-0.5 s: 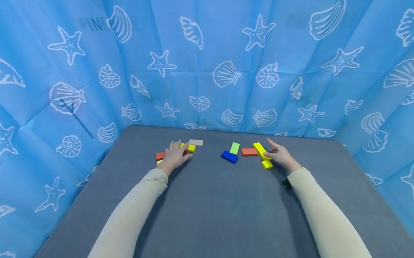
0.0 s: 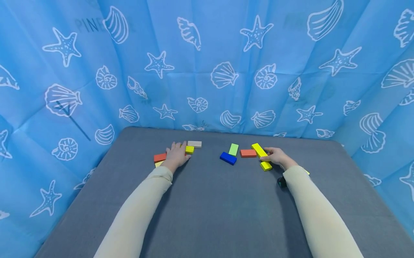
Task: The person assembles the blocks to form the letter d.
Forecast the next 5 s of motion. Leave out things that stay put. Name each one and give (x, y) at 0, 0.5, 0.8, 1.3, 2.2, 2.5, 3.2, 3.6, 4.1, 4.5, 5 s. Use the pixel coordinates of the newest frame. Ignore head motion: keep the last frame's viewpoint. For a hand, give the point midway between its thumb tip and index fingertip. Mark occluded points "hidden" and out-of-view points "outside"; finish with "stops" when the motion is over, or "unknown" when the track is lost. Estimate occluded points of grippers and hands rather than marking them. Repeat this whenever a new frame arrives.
long yellow block: (188, 149) (191, 147) (193, 149) (192, 168) (202, 195) (201, 196) (212, 199) (214, 199) (217, 199) stops
long yellow block: (260, 151) (260, 150) (267, 146) (261, 152) (227, 170) (219, 171) (218, 172) stops
left hand: (192, 149) (193, 149) (196, 152) (197, 173) (207, 200) (204, 203) (217, 209) (219, 208) (223, 209) stops
right hand: (267, 153) (269, 154) (276, 148) (274, 143) (235, 159) (227, 167) (220, 176) stops

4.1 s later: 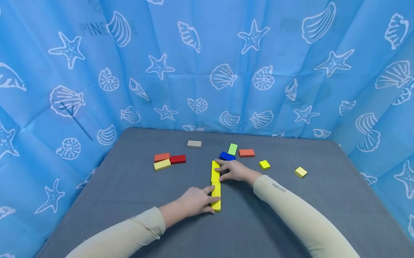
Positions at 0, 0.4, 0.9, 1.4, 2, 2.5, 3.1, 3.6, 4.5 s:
left hand: (222, 207) (222, 208) (223, 209) (223, 209) (222, 211) (224, 212) (224, 212) (224, 195) (225, 197)
right hand: (220, 175) (220, 176) (221, 176) (221, 177) (219, 178) (218, 178) (218, 177) (230, 158) (232, 156)

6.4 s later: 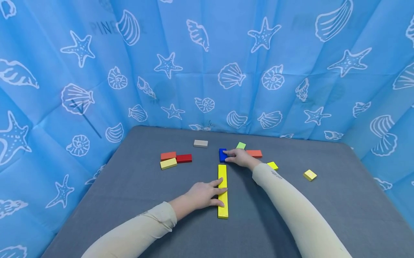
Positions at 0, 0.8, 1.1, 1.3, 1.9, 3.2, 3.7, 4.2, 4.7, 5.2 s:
orange block: (254, 153) (254, 153) (254, 153) (254, 153) (254, 153) (251, 153) (251, 157) (244, 149) (227, 142) (221, 146)
right hand: (228, 155) (227, 156) (227, 157) (227, 157) (227, 157) (255, 150) (252, 153) (247, 144) (233, 138) (226, 143)

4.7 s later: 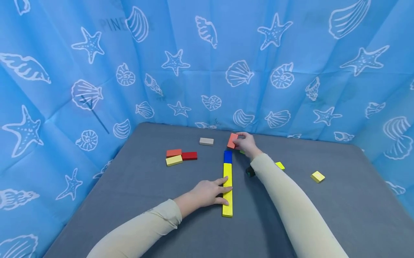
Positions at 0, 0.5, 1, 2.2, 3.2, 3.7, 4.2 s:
left hand: (235, 197) (235, 197) (235, 197) (235, 197) (205, 182) (192, 166) (196, 159)
right hand: (239, 137) (232, 142) (233, 143) (232, 148) (230, 180) unknown

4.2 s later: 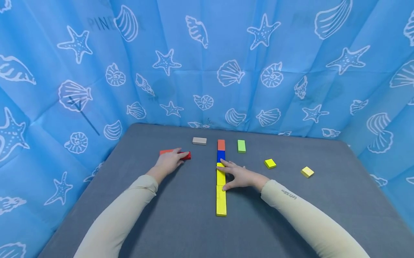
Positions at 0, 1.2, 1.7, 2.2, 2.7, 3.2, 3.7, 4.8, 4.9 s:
dark red block: (185, 156) (200, 156) (205, 157) (210, 156) stops
left hand: (189, 159) (205, 161) (208, 162) (212, 160) (211, 159) (211, 159) (207, 154) (206, 143) (205, 143)

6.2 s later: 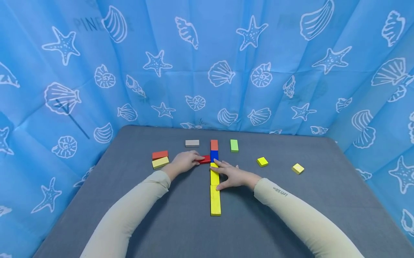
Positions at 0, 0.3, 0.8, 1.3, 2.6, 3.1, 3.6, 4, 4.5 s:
light grey block: (192, 143) (192, 143) (192, 143) (194, 142) (185, 163) (187, 162) stops
left hand: (206, 162) (206, 162) (201, 151) (199, 147) (189, 169) (192, 168) stops

